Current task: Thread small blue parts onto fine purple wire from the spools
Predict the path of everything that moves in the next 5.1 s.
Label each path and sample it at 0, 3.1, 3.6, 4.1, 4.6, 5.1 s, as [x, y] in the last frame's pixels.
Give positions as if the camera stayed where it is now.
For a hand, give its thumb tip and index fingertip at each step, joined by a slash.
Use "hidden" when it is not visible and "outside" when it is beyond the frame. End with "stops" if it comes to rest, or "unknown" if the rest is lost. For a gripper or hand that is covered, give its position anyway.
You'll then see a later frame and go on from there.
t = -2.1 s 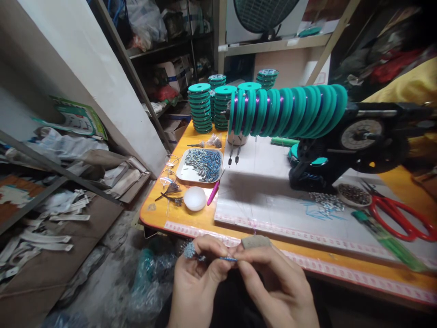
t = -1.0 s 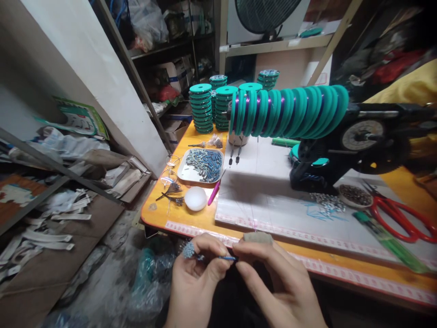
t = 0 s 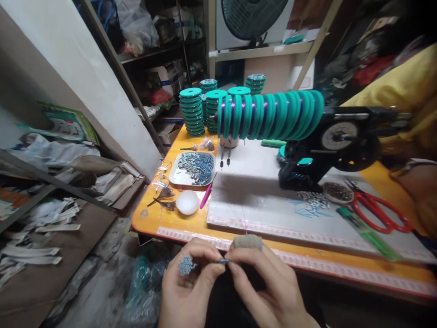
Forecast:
bundle of light-blue beads on wire loops: [186, 265] hidden hidden hidden [194, 234] [195, 234]

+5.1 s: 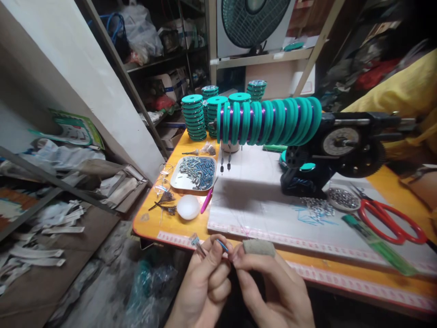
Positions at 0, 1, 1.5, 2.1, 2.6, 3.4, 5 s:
bundle of light-blue beads on wire loops: [195, 241] [196, 243] [193, 276] [192, 269] [196, 261] [199, 260] [213, 276]
small blue tube part: [223, 246] [225, 250] [232, 259] [230, 258] [234, 262] [218, 247] [241, 256]
left hand: [221, 242]/[224, 243] [221, 245]/[228, 254] [235, 256]/[231, 258] [233, 254]/[229, 256] [238, 258]/[235, 262] [232, 246]/[224, 244] [243, 256]/[247, 260]
right hand: [241, 269]/[234, 268] [243, 273]/[236, 272] [246, 267]/[239, 260] [245, 266]/[237, 262] [243, 271]/[241, 246] unknown

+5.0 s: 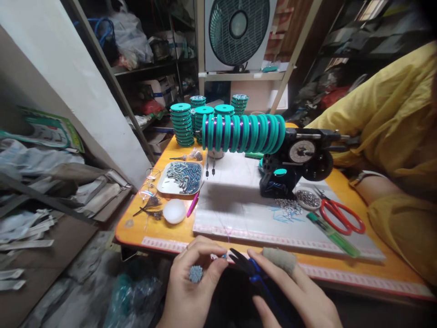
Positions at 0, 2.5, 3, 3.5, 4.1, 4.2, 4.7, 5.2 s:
bundle of light-blue beads on wire loops: [196, 273] hidden hidden hidden [203, 256] [202, 260] [195, 262] [199, 273]
blue-handled pliers: [258, 277] [403, 248] [403, 259] stops
small blue tube part: [225, 257] [222, 229] stops
right hand: [261, 291]/[252, 256] [395, 257]/[393, 239] unknown

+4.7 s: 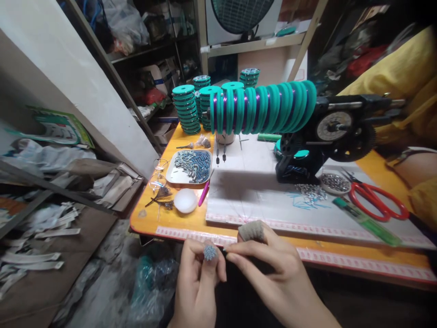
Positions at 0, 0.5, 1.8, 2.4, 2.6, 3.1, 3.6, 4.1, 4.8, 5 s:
bundle of light-blue beads on wire loops: [210, 252] [216, 264] [169, 266] [113, 306] [135, 260] [174, 278] [66, 284] [118, 243] [154, 215] [172, 239]
bundle of black beads on wire loops: [165, 203] [165, 203] [165, 203] [165, 203] [165, 203] [165, 203] [165, 203] [164, 207] [165, 214] [188, 237]
left hand: [209, 248]/[212, 267] [212, 260]/[218, 274] [179, 259]/[186, 269] [154, 268]/[152, 280] [149, 245]/[145, 247] [175, 261]/[173, 265] [118, 248]/[100, 258] [152, 209]/[167, 202] [168, 217]/[172, 216] [193, 237]/[192, 242]
right hand: [233, 250]/[224, 252] [236, 254]/[226, 258] [227, 268]/[224, 289] [225, 270]/[224, 299] [226, 259]/[207, 268] [209, 269]/[205, 285] [225, 263]/[221, 284] [217, 257]/[192, 245] [215, 256]/[199, 255] [220, 256]/[205, 258]

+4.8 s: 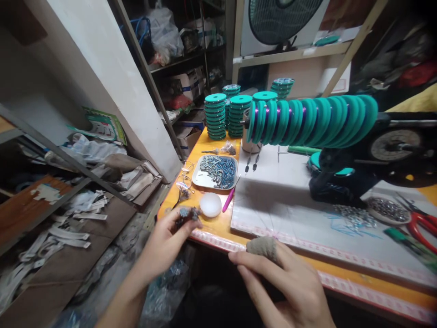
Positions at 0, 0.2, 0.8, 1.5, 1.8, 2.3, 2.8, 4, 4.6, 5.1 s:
bundle of light-blue beads on wire loops: [184, 213] [202, 240] [227, 267] [211, 269] [213, 274] [215, 275] [214, 270] [199, 258] [183, 195] [191, 192]
bundle of black beads on wire loops: [194, 214] [216, 240] [239, 260] [223, 263] [225, 268] [227, 269] [226, 268] [214, 253] [191, 200] [190, 202]
left hand: [198, 218]/[200, 217] [223, 242]/[220, 246] [243, 260]/[244, 264] [243, 262]/[248, 270] [245, 267]/[251, 275] [246, 264]/[250, 274] [245, 266]/[249, 277] [216, 251]/[217, 260] [178, 201]/[187, 189] [211, 183]/[212, 189]
right hand: [248, 266]/[233, 261] [254, 267]/[240, 265] [261, 259]/[252, 256] [260, 269]/[251, 281] [263, 269]/[255, 284] [263, 270]/[258, 293] [266, 276]/[261, 297] [258, 284]/[258, 305] [266, 272]/[254, 275] [261, 270]/[248, 271]

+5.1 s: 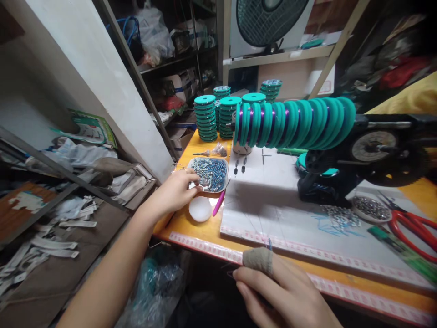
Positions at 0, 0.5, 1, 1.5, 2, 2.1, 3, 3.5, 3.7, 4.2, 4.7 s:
bundle of light-blue beads on wire loops: [178, 198] [186, 194] [196, 190] [197, 238] [202, 243] [207, 242] [212, 246] [205, 248] [200, 251] [204, 255] [207, 251]
small grey-blue sleeve part: hidden hidden hidden [219, 249] [227, 257] [232, 255] [239, 261] [234, 259] stops
left hand: [200, 187]/[201, 194] [208, 193]/[205, 192] [215, 200]/[218, 194] [219, 248]/[221, 243] [230, 256]/[228, 252] [236, 260]/[233, 252] [242, 264]/[239, 256] [238, 262]/[233, 253] [234, 259]/[228, 251] [234, 258]/[234, 253] [234, 258]/[235, 253]
right hand: [246, 279]/[234, 280] [252, 279]/[238, 279] [254, 279]/[237, 277] [253, 283]/[237, 288] [255, 269]/[244, 272] [258, 261]/[248, 261] [252, 254]/[245, 255] [248, 263]/[237, 253] [251, 263]/[236, 249] [253, 266]/[235, 247] [251, 259]/[242, 237]

